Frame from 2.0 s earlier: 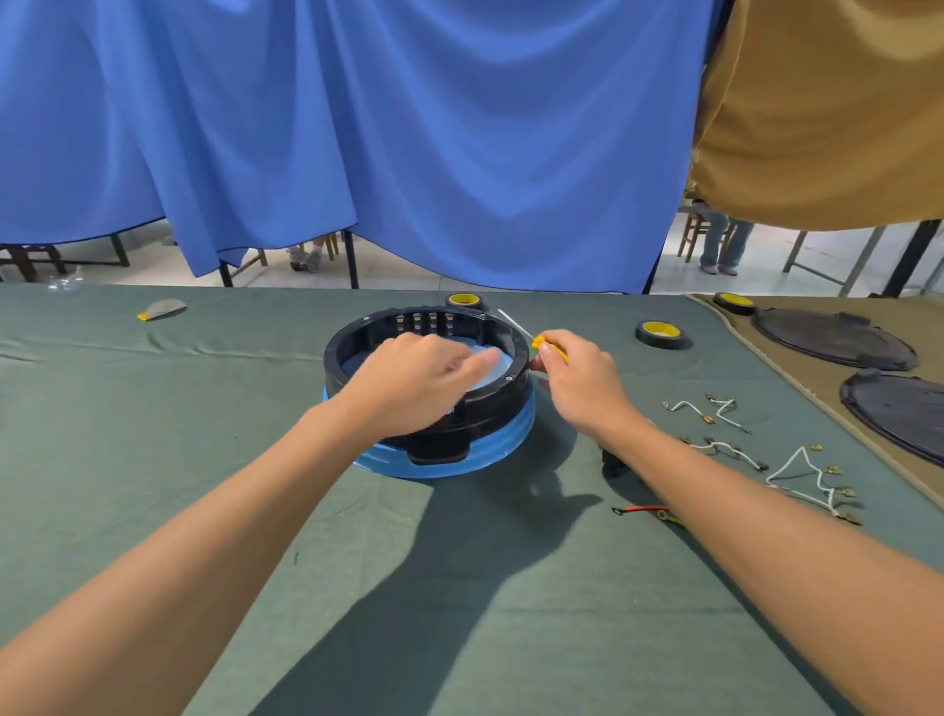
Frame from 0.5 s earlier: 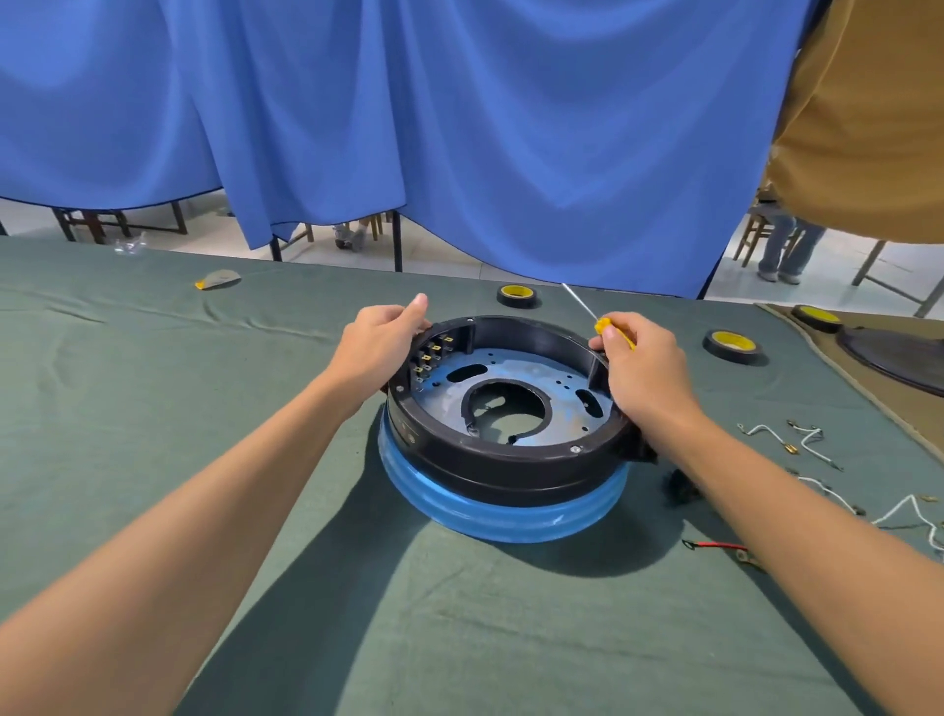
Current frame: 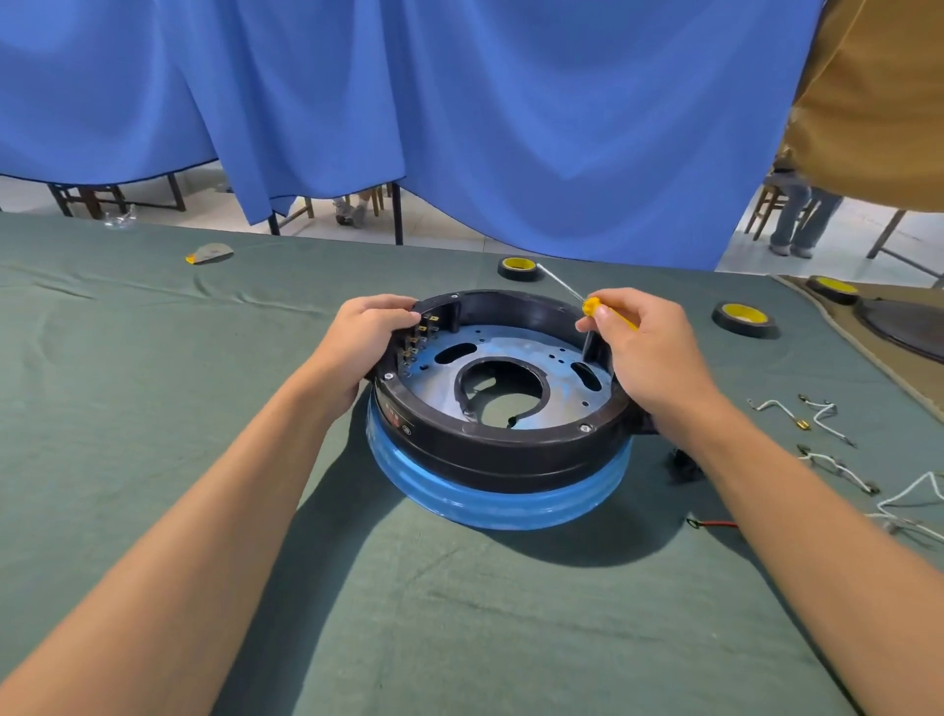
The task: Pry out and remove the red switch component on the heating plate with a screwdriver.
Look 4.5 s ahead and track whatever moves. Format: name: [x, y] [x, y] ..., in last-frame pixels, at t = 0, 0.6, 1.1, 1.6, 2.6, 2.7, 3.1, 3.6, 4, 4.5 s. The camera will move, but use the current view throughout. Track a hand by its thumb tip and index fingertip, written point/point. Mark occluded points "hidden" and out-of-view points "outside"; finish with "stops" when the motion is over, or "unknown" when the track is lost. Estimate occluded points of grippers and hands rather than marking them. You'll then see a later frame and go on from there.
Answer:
round black and blue heating plate base: [500, 409] [510, 411] [510, 413] [511, 413] [509, 398] [506, 390] [495, 383] [490, 384] [508, 392] [505, 396]
yellow-handled screwdriver: [590, 304] [520, 335] [493, 379] [493, 370] [531, 306] [567, 271] [597, 297] [575, 314] [544, 441] [536, 469]
left hand: [413, 319]/[428, 308] [421, 295]/[444, 302] [438, 296]/[450, 293] [443, 291]/[448, 294] [418, 310]/[431, 299] [412, 312]/[424, 298] [390, 321]/[400, 306] [378, 328]/[403, 345] [429, 343]/[456, 343] [428, 349]/[456, 374]
right hand: [602, 300]/[580, 301] [517, 332]/[519, 342] [483, 377]/[464, 388] [485, 366]/[471, 382] [532, 306]/[520, 296] [573, 279]/[566, 265] [597, 296]/[596, 285] [576, 322]/[570, 300] [560, 457]/[539, 419] [552, 497]/[529, 459]

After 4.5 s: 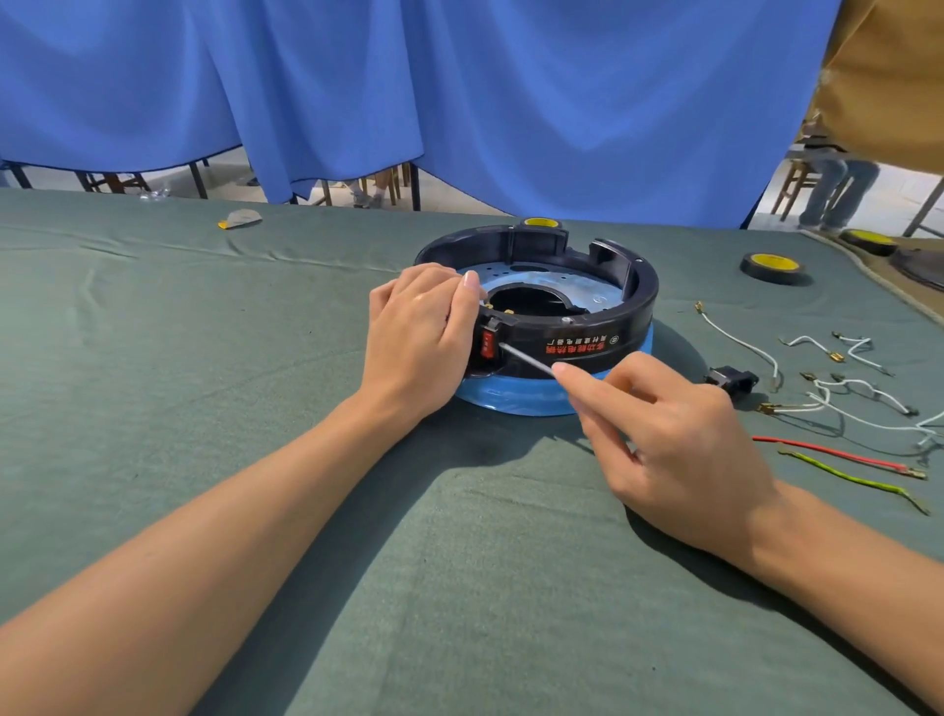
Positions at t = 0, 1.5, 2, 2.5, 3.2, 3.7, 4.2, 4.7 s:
yellow-handled screwdriver: [568, 378] [573, 384] [561, 375] [579, 390] [554, 381] [561, 360] [544, 401] [638, 394]
red rocker switch in black casing: [488, 343] [488, 343] [488, 343] [488, 343] [476, 342] [477, 342] [470, 378] [469, 421]
left hand: [460, 270]/[485, 304] [454, 275]/[484, 311] [450, 275]/[479, 306] [448, 276]/[476, 309] [450, 278]/[475, 307] [448, 276]/[482, 299] [448, 270]/[482, 290] [476, 280]/[462, 294]
right hand: [584, 402]/[560, 370] [582, 385]/[565, 400] [567, 378]/[546, 356] [581, 395]/[555, 375] [552, 375]/[526, 386] [571, 362]/[538, 354] [541, 404]/[512, 414] [630, 393]/[611, 400]

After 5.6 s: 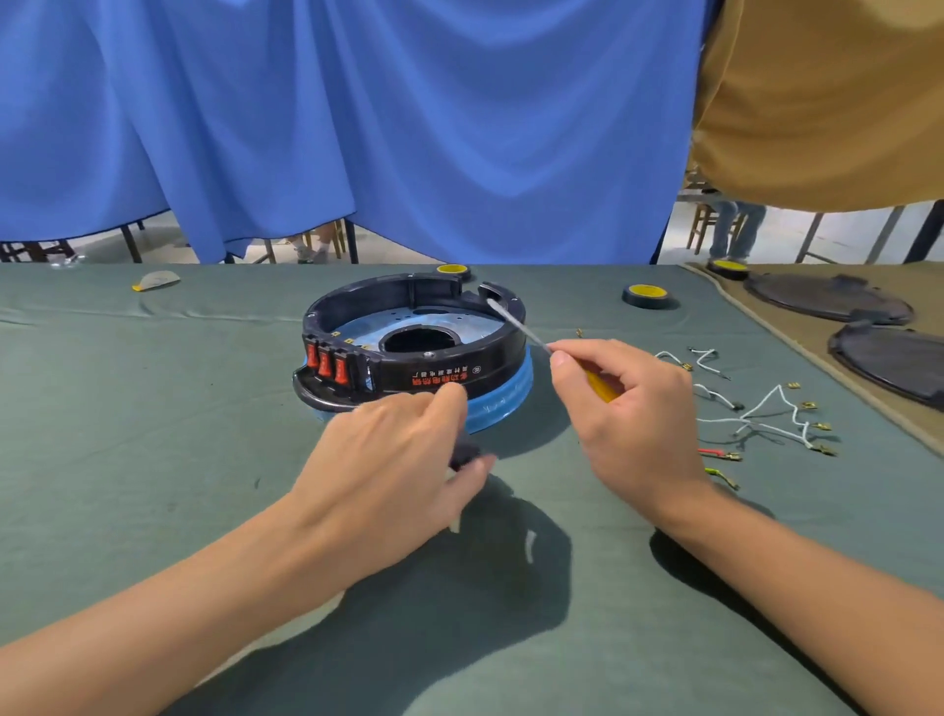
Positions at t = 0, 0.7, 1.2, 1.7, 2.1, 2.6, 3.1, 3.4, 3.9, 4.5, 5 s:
round black and blue heating plate base: [416, 354] [416, 354] [416, 354] [416, 354] [416, 354] [416, 354] [419, 358] [433, 379] [444, 389] [442, 383] [439, 382]
yellow-handled screwdriver: [561, 357] [608, 334] [643, 310] [706, 278] [796, 293] [634, 316] [483, 323] [446, 337] [413, 343] [411, 341] [483, 314]
red rocker switch in black casing: [463, 456] [569, 455] [651, 464] [719, 483] [819, 481] stops
left hand: [498, 454]/[446, 437] [607, 459]/[583, 436] [684, 488]/[640, 448] [770, 502]/[693, 471] [886, 498]/[782, 455] [496, 339]/[477, 344] [347, 331]/[346, 329] [334, 337]/[356, 329] [339, 323]/[362, 311] [340, 328]/[364, 310] [339, 327]/[345, 304]
right hand: [561, 351]/[544, 350] [611, 322]/[591, 325] [647, 304]/[624, 307] [712, 273]/[685, 286] [806, 291]/[776, 303] [638, 306]/[616, 326] [479, 319]/[466, 315] [442, 330]/[428, 342] [405, 334]/[403, 352] [403, 341]/[393, 343] [489, 310]/[483, 316]

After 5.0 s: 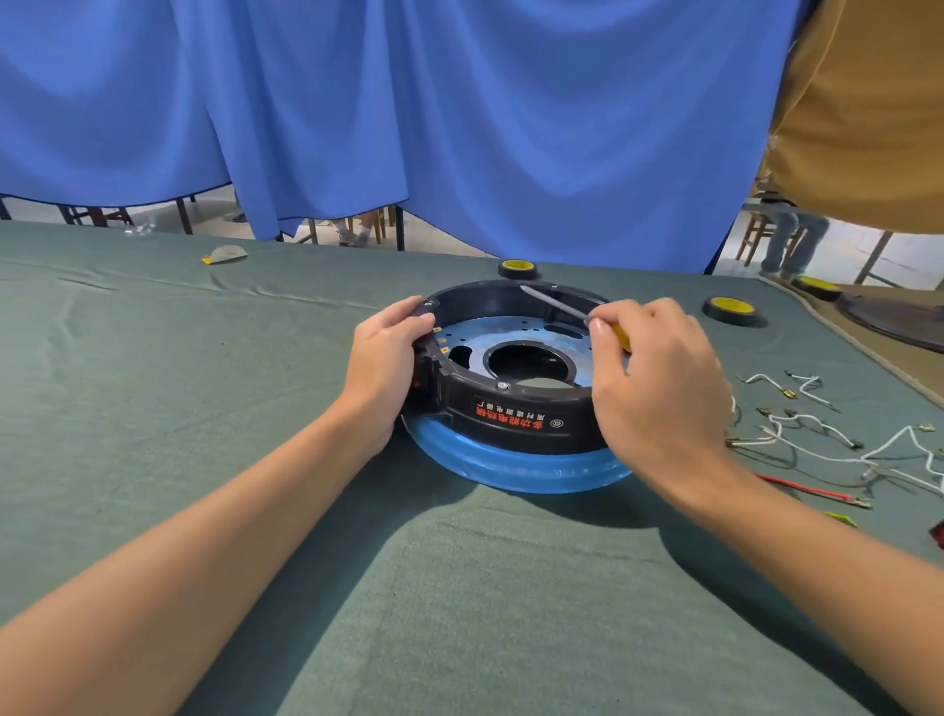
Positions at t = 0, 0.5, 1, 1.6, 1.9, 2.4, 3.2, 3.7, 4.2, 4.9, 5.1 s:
round black and blue heating plate base: [519, 385] [562, 381] [568, 380] stops
yellow-handled screwdriver: [593, 320] [680, 314] [682, 355] [658, 431] [657, 433] [648, 442] [651, 431] [648, 432] [648, 444] [651, 417] [658, 426]
left hand: [427, 320]/[432, 296] [498, 351]/[452, 327] [523, 332]/[507, 377] [549, 357]/[542, 379] [551, 358]/[544, 377] [552, 359]/[545, 376] [551, 356]/[533, 390] [547, 357]/[537, 386] [545, 355]/[546, 381] [548, 358]/[551, 374] [549, 363]/[554, 369]
right hand: [603, 316]/[589, 322] [692, 305]/[670, 325] [695, 348]/[678, 361] [675, 417]/[673, 435] [670, 423]/[678, 444] [662, 423]/[672, 449] [647, 417]/[648, 440] [655, 416]/[666, 443] [651, 431]/[644, 452] [656, 405]/[650, 422] [666, 418]/[657, 432]

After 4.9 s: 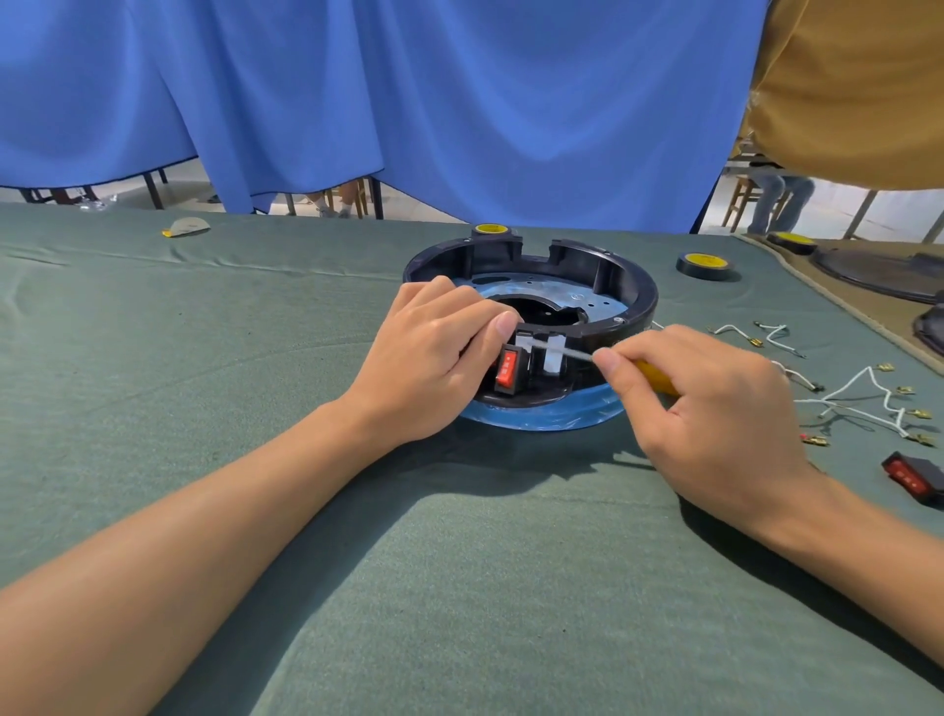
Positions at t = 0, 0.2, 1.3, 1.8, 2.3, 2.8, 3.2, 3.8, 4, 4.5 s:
round black and blue heating plate base: [531, 332] [532, 333] [535, 328] [535, 328] [535, 328] [535, 328] [527, 331] [521, 363] stops
yellow-handled screwdriver: [606, 362] [612, 370] [775, 302] [856, 303] [821, 320] [714, 322] [603, 278] [521, 299] [501, 297] [506, 304]
red rocker switch in black casing: [510, 369] [513, 376] [667, 424] [911, 493] [886, 486] stops
left hand: [502, 307]/[511, 327] [503, 311]/[513, 321] [655, 399]/[627, 383] [895, 484]/[886, 462] [824, 439]/[827, 442] [573, 296]/[574, 308] [472, 294]/[426, 269] [410, 296]/[444, 270] [414, 289]/[445, 269] [410, 282]/[426, 258]
right hand: [609, 348]/[607, 369] [619, 360]/[613, 377] [781, 268]/[762, 311] [872, 275]/[843, 310] [829, 290]/[808, 325] [710, 304]/[705, 329] [595, 267]/[588, 282] [505, 291]/[515, 317] [481, 287]/[489, 310] [486, 290]/[490, 311]

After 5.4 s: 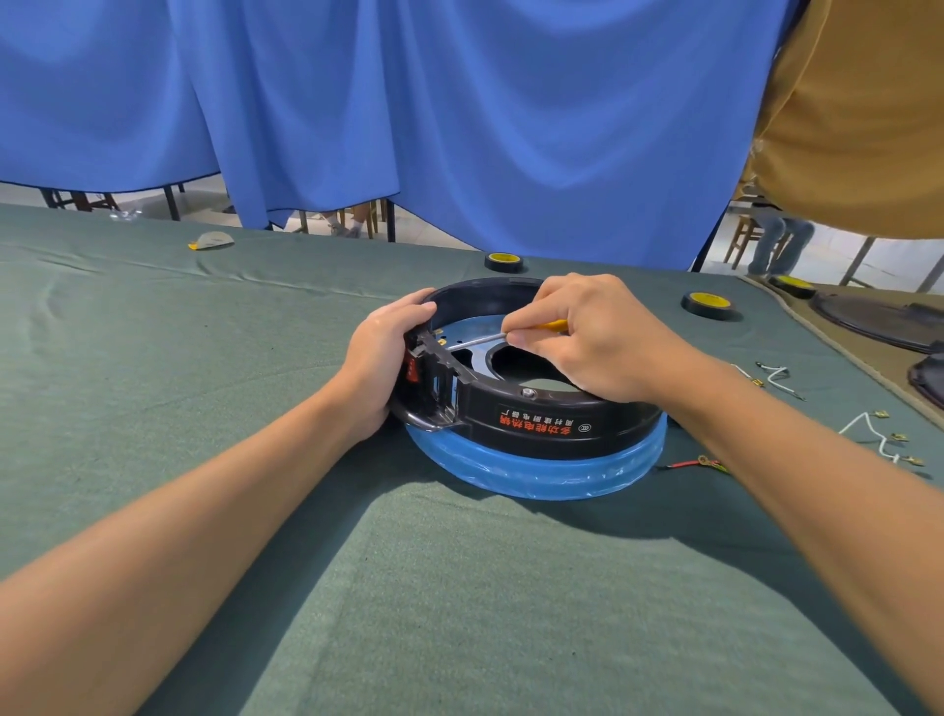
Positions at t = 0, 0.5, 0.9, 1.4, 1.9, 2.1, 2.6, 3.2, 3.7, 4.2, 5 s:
round black and blue heating plate base: [531, 387] [528, 383] [517, 364] [516, 356] [522, 359] [521, 360] [521, 359] [515, 357] [510, 351] [493, 346] [492, 348]
yellow-handled screwdriver: [516, 332] [589, 307] [603, 304] [630, 291] [599, 376] [592, 386] [580, 399] [583, 390] [588, 378] [581, 368] [615, 401]
left hand: [430, 309]/[445, 287] [422, 315]/[455, 280] [420, 307]/[453, 312] [441, 301]/[440, 344] [472, 315]/[457, 357] [478, 319]/[458, 360] [482, 319]/[461, 362] [466, 320]/[455, 357] [456, 325]/[446, 356] [458, 327]/[440, 364] [497, 333]/[460, 355]
right hand: [508, 327]/[512, 345] [595, 300]/[581, 308] [615, 296]/[603, 302] [641, 282]/[630, 293] [611, 368]/[611, 378] [604, 377]/[605, 392] [592, 388]/[601, 413] [606, 372]/[624, 405] [633, 333]/[633, 301] [614, 328]/[602, 301] [614, 414]/[622, 420]

